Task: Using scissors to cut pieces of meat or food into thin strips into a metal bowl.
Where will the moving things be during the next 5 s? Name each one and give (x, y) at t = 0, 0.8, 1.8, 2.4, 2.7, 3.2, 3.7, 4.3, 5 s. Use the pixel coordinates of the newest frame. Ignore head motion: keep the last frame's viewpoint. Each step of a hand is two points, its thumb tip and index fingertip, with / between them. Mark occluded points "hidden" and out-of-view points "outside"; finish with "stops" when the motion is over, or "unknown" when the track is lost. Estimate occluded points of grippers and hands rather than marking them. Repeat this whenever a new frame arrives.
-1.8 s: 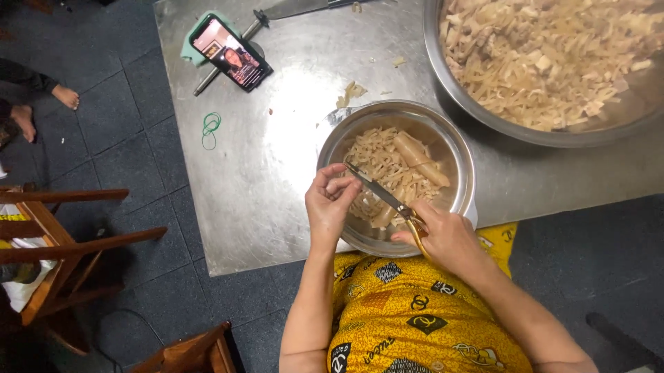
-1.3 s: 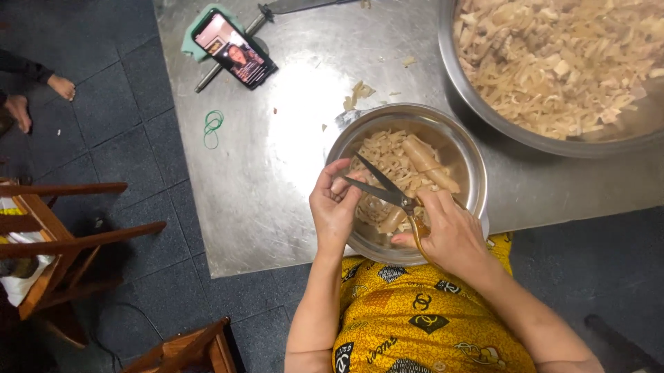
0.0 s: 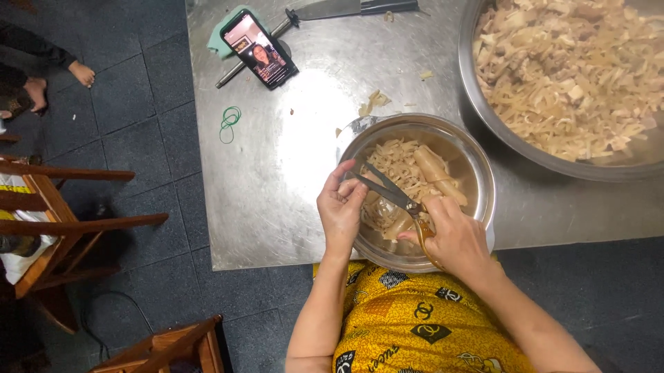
gold-handled scissors: (413, 208) (417, 209) (426, 215) (448, 185) (441, 188) (423, 221) (410, 229) (405, 225) (410, 228)
small strip of pork skin: hidden hidden hidden hidden (372, 197) (365, 193) (361, 202) (358, 200) (364, 199)
left hand: (365, 187)/(350, 162) (354, 182)/(345, 162) (356, 175)/(349, 160) (369, 210)/(371, 198) (382, 194)/(380, 188) (375, 192)/(362, 185) (372, 206)/(364, 197) (370, 201)/(361, 200) (364, 196)/(360, 191)
right hand: (397, 237)/(422, 204) (435, 231)/(427, 202) (427, 238)/(429, 214) (437, 204)/(441, 184) (428, 211)/(436, 185) (410, 257)/(430, 210) (407, 274)/(413, 229) (390, 271)/(408, 215) (399, 252)/(411, 226)

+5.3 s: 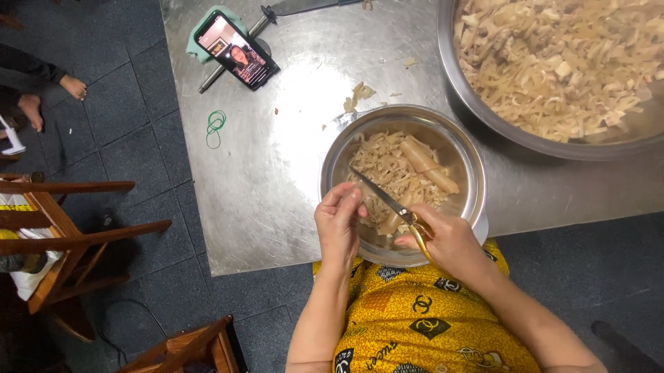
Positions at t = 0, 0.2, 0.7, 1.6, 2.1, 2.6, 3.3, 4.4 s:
left hand: (359, 192)/(354, 184) (354, 188)/(346, 176) (361, 188)/(361, 183) (360, 186)/(362, 182) (358, 186)/(359, 182) (353, 182)/(352, 177) (361, 188)/(359, 182) (370, 200)/(375, 193)
right hand: (397, 237)/(405, 213) (393, 264)/(409, 208) (388, 240)/(398, 206) (385, 249)/(396, 204) (388, 240)/(399, 210) (391, 255)/(405, 204) (389, 242)/(401, 211) (395, 246)/(416, 199)

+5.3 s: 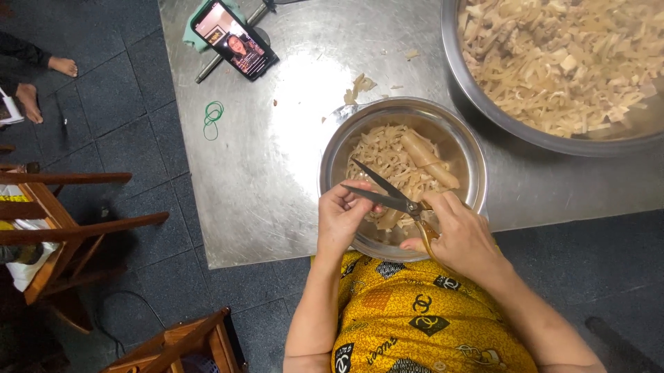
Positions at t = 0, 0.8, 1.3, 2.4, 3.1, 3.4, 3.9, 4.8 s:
gold-handled scissors: (413, 208) (412, 208) (415, 210) (410, 211) (411, 209) (412, 209) (409, 210) (445, 164)
small strip of pork skin: (367, 198) (363, 194) (363, 188) (359, 196) (360, 194) (360, 189) (356, 190) hidden
left hand: (379, 198)/(372, 184) (377, 195)/(355, 165) (369, 191)/(345, 162) (365, 202)/(340, 164) (370, 199)/(344, 164) (365, 193)/(342, 161) (361, 196)/(334, 165) (388, 208)/(380, 187)
right hand: (400, 245)/(420, 198) (398, 248)/(419, 198) (405, 241)/(421, 210) (403, 236)/(415, 205) (399, 235)/(416, 199) (402, 239)/(417, 207) (399, 236)/(415, 205) (447, 185)/(437, 163)

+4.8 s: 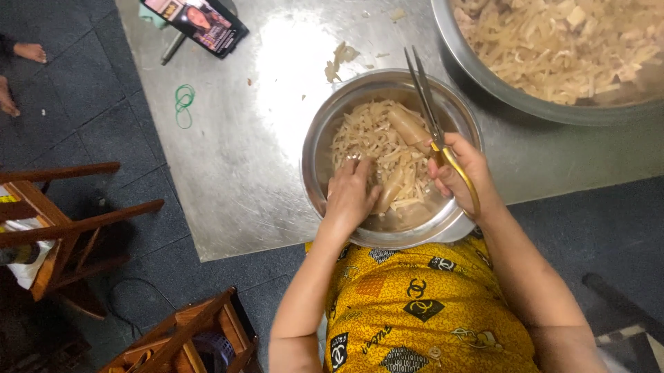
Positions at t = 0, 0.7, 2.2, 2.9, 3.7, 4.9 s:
gold-handled scissors: (438, 143) (434, 149) (398, 177) (394, 147) (392, 184) (388, 168)
rolled sheet of cooked pork skin: (389, 193) (383, 172) (374, 184) (343, 168) (311, 168) (310, 162)
left hand: (379, 190)/(371, 168) (388, 192)/(375, 176) (365, 182)/(371, 178) (362, 163)/(351, 157) (309, 156)/(311, 164) (310, 148)/(313, 156)
right hand: (439, 168)/(429, 141) (429, 179)/(422, 146) (386, 184)/(391, 157) (374, 181)/(396, 133) (388, 210)/(403, 174) (375, 201)/(402, 155)

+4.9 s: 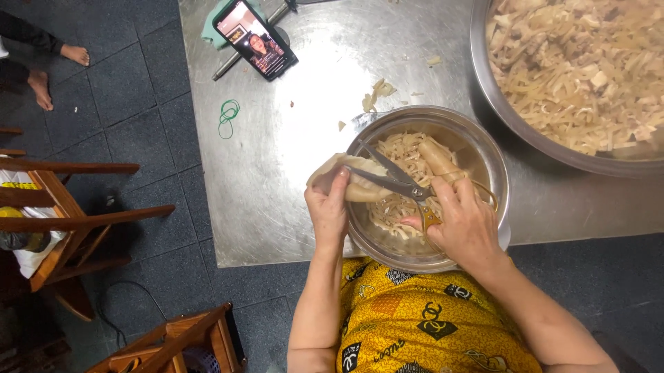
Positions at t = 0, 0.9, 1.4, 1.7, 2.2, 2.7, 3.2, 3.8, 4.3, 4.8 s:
gold-handled scissors: (418, 193) (415, 198) (413, 184) (406, 171) (403, 151) (390, 123) (393, 126) (387, 99) (420, 81) (411, 169)
rolled sheet of cooked pork skin: (351, 177) (352, 182) (352, 166) (352, 154) (359, 143) (349, 123) (346, 130) (335, 109) (343, 118) (338, 135)
left hand: (353, 165)/(354, 172) (360, 174)/(355, 171) (345, 156)/(345, 155) (341, 143)/(349, 148) (354, 130)/(362, 135) (344, 117)/(347, 118) (347, 113)/(349, 116) (339, 106)/(338, 115) (344, 110)/(345, 108) (343, 152)/(320, 138)
right hand: (403, 221)/(432, 182) (411, 221)/(430, 189) (424, 204)/(419, 170) (406, 193)/(417, 167) (421, 176)/(418, 148) (385, 154)/(405, 123) (387, 153)/(409, 124) (379, 133)/(403, 97) (397, 102)/(415, 91) (386, 209)/(411, 163)

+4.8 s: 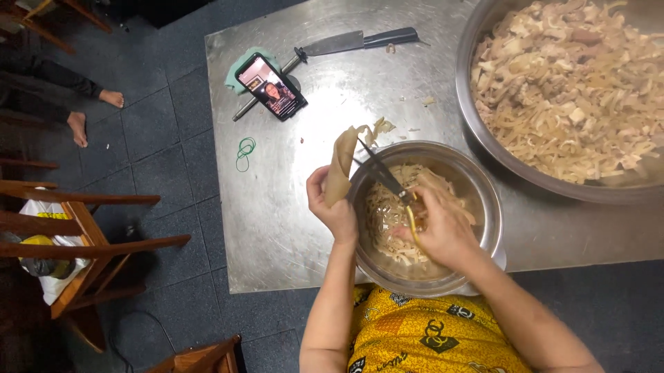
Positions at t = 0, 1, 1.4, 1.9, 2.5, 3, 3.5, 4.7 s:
gold-handled scissors: (406, 197) (412, 195) (399, 196) (400, 192) (384, 156) (380, 151) (392, 157) (396, 157)
rolled sheet of cooked pork skin: (340, 167) (342, 198) (343, 204) (342, 201) (336, 176) (332, 175) (334, 179) (341, 175)
left hand: (345, 182)/(325, 170) (344, 185)/(336, 181) (351, 190)/(343, 182) (351, 191)/(342, 179) (348, 167)/(332, 160) (345, 164)/(332, 158) (343, 169)/(337, 146) (353, 165)/(343, 141)
right hand: (384, 233)/(406, 191) (401, 238)/(418, 194) (382, 236)/(408, 185) (384, 224)/(411, 181) (369, 185)/(395, 152) (364, 179)/(393, 143) (376, 199)/(407, 150) (384, 185)/(409, 153)

